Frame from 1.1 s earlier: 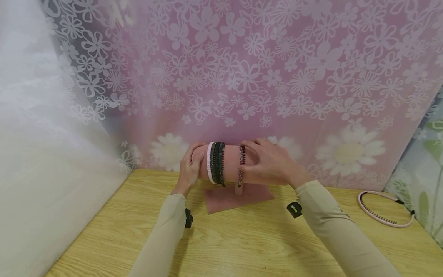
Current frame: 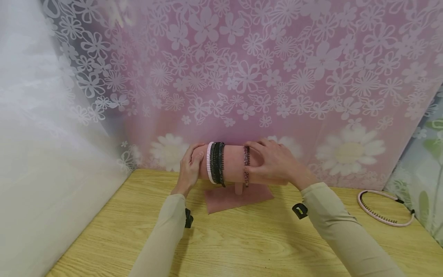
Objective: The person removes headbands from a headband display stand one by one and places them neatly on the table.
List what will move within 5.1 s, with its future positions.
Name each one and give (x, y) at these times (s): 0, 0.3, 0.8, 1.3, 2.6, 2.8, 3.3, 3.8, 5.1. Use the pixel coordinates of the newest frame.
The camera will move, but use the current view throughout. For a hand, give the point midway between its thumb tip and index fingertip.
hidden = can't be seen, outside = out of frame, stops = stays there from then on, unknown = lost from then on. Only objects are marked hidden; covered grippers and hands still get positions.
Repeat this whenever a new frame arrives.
brown patterned toothed headband: (247, 165) (249, 165) (251, 165) (254, 165) (264, 166) (266, 166) (271, 167) (276, 167) (286, 165)
right hand: (249, 157) (250, 157) (253, 157) (257, 157) (266, 159) (268, 159) (272, 159) (277, 159) (286, 160)

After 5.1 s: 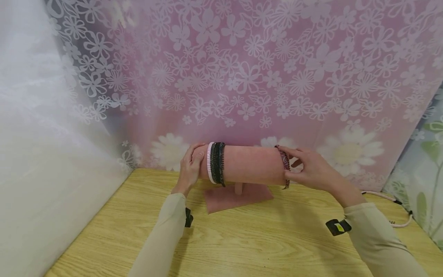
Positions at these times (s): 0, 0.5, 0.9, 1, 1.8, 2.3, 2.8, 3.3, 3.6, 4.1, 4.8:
brown patterned toothed headband: (286, 165) (284, 165) (284, 164) (284, 164) (285, 162) (292, 162) (299, 167) (308, 174) (312, 178) (322, 188) (323, 195)
right hand: (286, 161) (289, 165) (291, 171) (291, 171) (293, 170) (301, 171) (310, 178) (317, 186) (321, 189) (326, 198) (332, 208)

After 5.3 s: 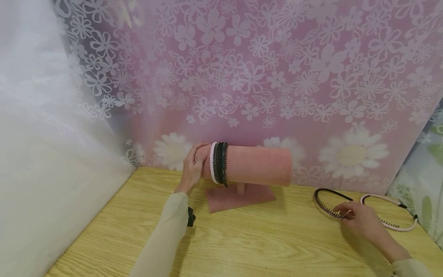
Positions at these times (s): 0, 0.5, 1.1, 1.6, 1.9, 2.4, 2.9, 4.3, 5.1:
black toothed headband: (225, 163) (225, 163) (225, 163) (225, 163) (225, 163) (225, 163) (225, 163) (225, 163) (202, 160)
pink headband display stand: (243, 168) (243, 168) (243, 167) (243, 167) (243, 168) (243, 167) (243, 167) (233, 167) (221, 166)
left hand: (211, 147) (211, 146) (211, 147) (211, 147) (211, 146) (212, 147) (212, 147) (200, 146) (186, 144)
right hand: (341, 215) (343, 217) (339, 211) (327, 191) (318, 181) (299, 168) (278, 162) (224, 153) (203, 153)

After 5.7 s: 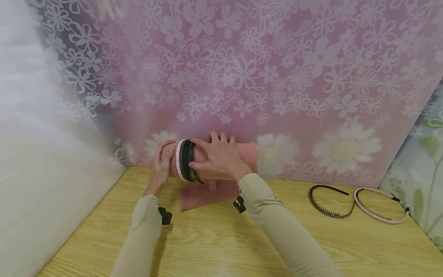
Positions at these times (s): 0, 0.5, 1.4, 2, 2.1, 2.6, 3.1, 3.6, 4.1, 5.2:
black toothed headband: (192, 160) (195, 161) (199, 162) (206, 162) (206, 162) (211, 163) (215, 163) (220, 163) (221, 163) (228, 163)
right hand: (195, 152) (197, 154) (200, 155) (206, 155) (208, 155) (212, 155) (217, 155) (221, 155) (222, 155) (229, 156)

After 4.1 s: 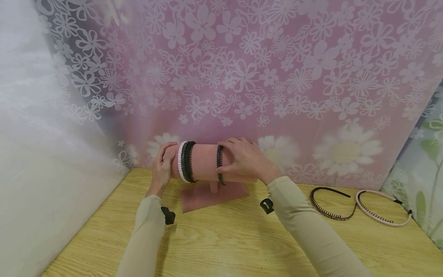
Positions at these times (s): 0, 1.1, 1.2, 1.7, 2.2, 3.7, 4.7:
black toothed headband: (220, 164) (227, 164) (228, 164) (232, 164) (235, 164) (244, 164) (251, 164)
right hand: (223, 157) (230, 157) (231, 158) (235, 158) (238, 158) (246, 158) (252, 159)

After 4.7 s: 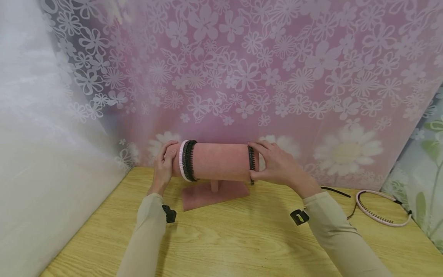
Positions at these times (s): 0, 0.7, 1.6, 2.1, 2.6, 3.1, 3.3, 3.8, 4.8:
black toothed headband: (252, 163) (255, 161) (256, 161) (259, 159) (270, 158) (279, 165) (281, 170) (287, 182) (284, 198)
right hand: (253, 158) (257, 159) (262, 174) (266, 172) (275, 172) (286, 179) (289, 184) (293, 194) (289, 210)

